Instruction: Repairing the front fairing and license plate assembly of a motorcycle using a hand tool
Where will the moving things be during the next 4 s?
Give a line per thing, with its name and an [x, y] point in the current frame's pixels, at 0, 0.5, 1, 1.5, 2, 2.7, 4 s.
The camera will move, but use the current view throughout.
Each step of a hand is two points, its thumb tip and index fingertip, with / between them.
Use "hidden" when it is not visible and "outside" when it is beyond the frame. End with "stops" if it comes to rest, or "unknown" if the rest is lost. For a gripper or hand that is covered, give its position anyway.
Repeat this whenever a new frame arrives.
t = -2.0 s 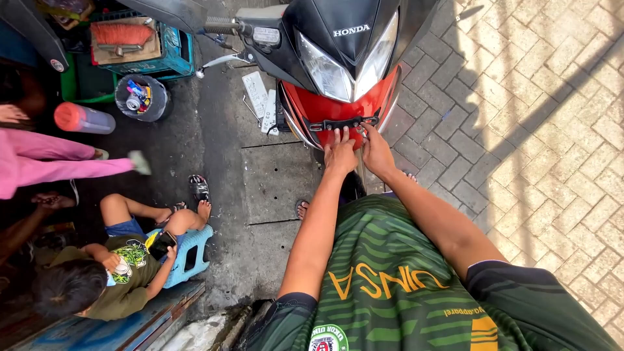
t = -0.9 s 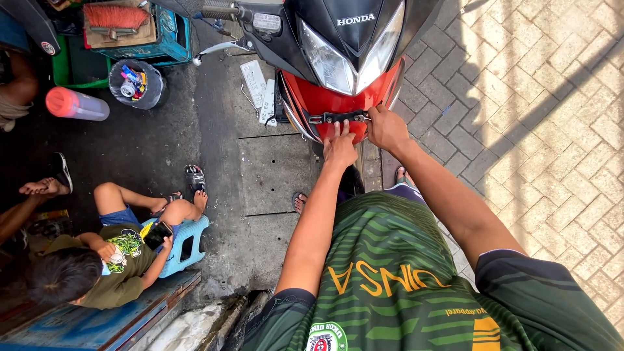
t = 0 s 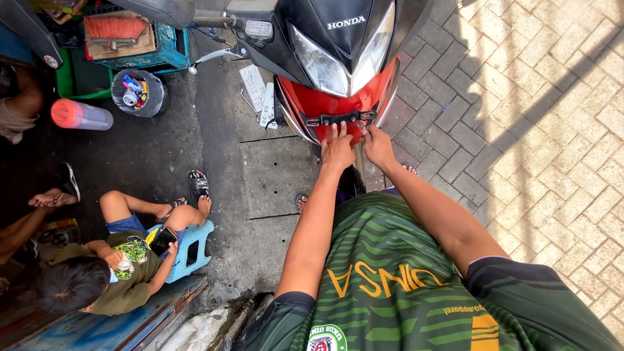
small silver wrench: [365, 129] [364, 116] [357, 116] [360, 132] [362, 116] [360, 118] [356, 116]
right hand: [366, 130]/[363, 134] [369, 117]/[369, 113] [365, 116]/[361, 112] [353, 136]/[352, 136] [369, 119]/[369, 115] [367, 128]/[369, 117] [364, 114]/[361, 109]

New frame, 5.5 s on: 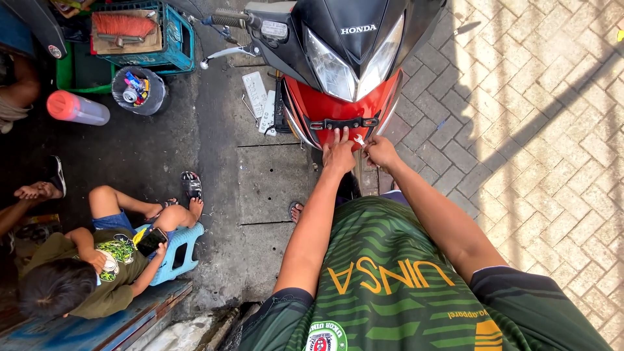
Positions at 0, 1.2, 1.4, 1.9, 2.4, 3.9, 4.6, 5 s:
small silver wrench: [363, 144] [359, 145] [363, 140] [362, 124] [364, 124] [366, 123] [364, 127] [359, 137]
right hand: [363, 145]/[364, 145] [353, 139]/[352, 144] [356, 143]/[355, 146] [367, 123]/[369, 123] [371, 119]/[373, 121] [372, 124]/[374, 123] [369, 132]/[373, 134] [357, 141]/[356, 147]

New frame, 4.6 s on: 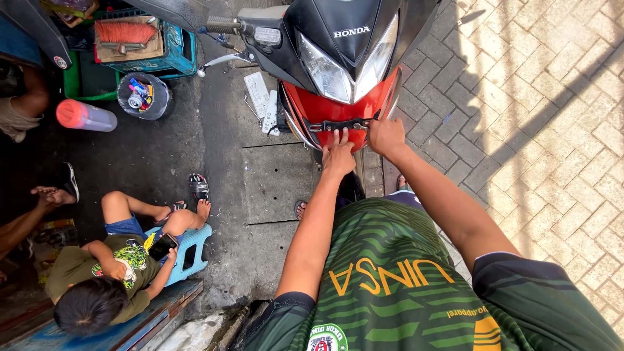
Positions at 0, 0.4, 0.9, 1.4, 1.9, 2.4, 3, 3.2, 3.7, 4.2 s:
small silver wrench: [364, 127] [359, 137] [357, 140] [369, 155] [374, 155] [368, 146] [375, 136] [373, 125] [357, 122] [356, 122]
right hand: [369, 131]/[373, 133] [356, 141]/[356, 147] [352, 145]/[356, 151] [369, 157]/[365, 161] [375, 160]/[372, 149] [373, 151]/[365, 138] [379, 140]/[368, 125] [376, 127]/[369, 117] [365, 123]/[358, 119] [365, 120]/[362, 119]

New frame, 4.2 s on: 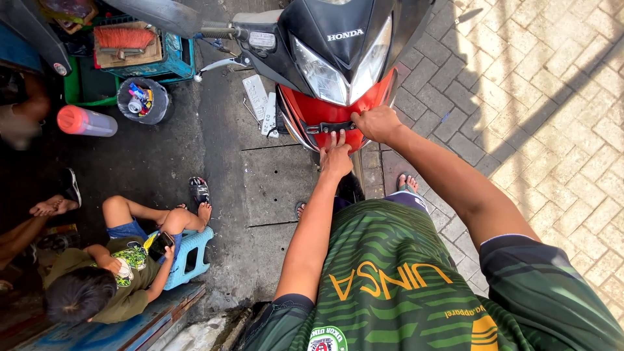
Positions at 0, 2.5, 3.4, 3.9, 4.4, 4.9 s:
small silver wrench: [355, 123] [393, 164] [390, 164] [376, 152] [360, 138] [353, 122]
right hand: [364, 121]/[361, 120] [391, 164]/[392, 164] [390, 164]/[391, 164] [397, 164]/[400, 159] [363, 141]/[365, 138] [361, 117]/[358, 118]

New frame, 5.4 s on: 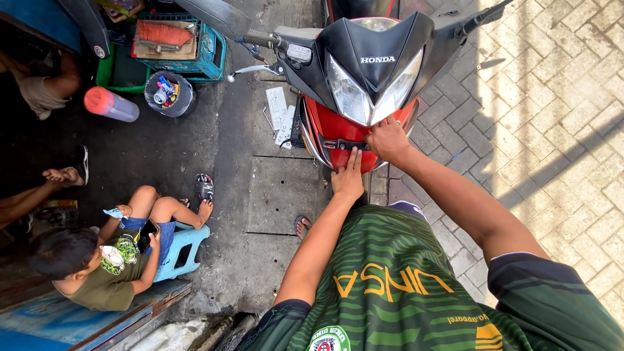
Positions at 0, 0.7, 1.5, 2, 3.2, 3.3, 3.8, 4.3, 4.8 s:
small silver wrench: [369, 144] [372, 146] [373, 145] [372, 146] [375, 152] [375, 154] [368, 159] [366, 170] [386, 165]
right hand: [373, 140]/[373, 140] [376, 143]/[378, 144] [383, 147]/[375, 142] [375, 142]/[377, 144] [382, 156]/[378, 153] [379, 159]/[380, 157] [367, 164]/[364, 166] [365, 173]/[364, 174] [388, 168]/[381, 168]

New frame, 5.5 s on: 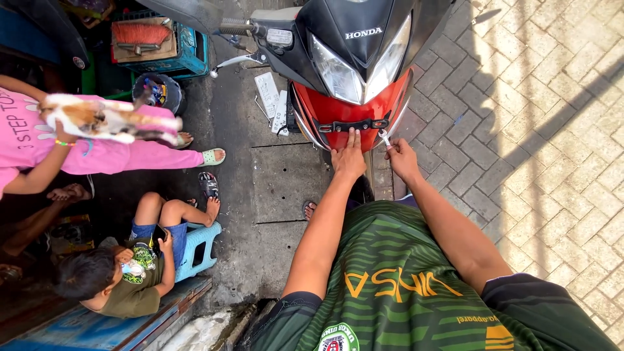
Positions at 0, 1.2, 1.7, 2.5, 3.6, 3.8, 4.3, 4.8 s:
small silver wrench: [387, 141] [383, 139] [380, 125] [378, 122] [370, 141] [368, 133] [367, 134] [364, 128]
left hand: [358, 162]/[357, 132] [358, 162]/[356, 132] [358, 162]/[356, 132] [357, 162]/[355, 132] [347, 165]/[351, 138] [349, 157]/[348, 135] [310, 155]/[311, 163] [289, 120]/[293, 121]
right hand: [390, 147]/[388, 145] [387, 145]/[387, 143] [387, 127]/[390, 125] [380, 120]/[385, 116] [372, 143]/[372, 144] [369, 137]/[365, 140] [365, 141]/[357, 149] [356, 135]/[350, 131]

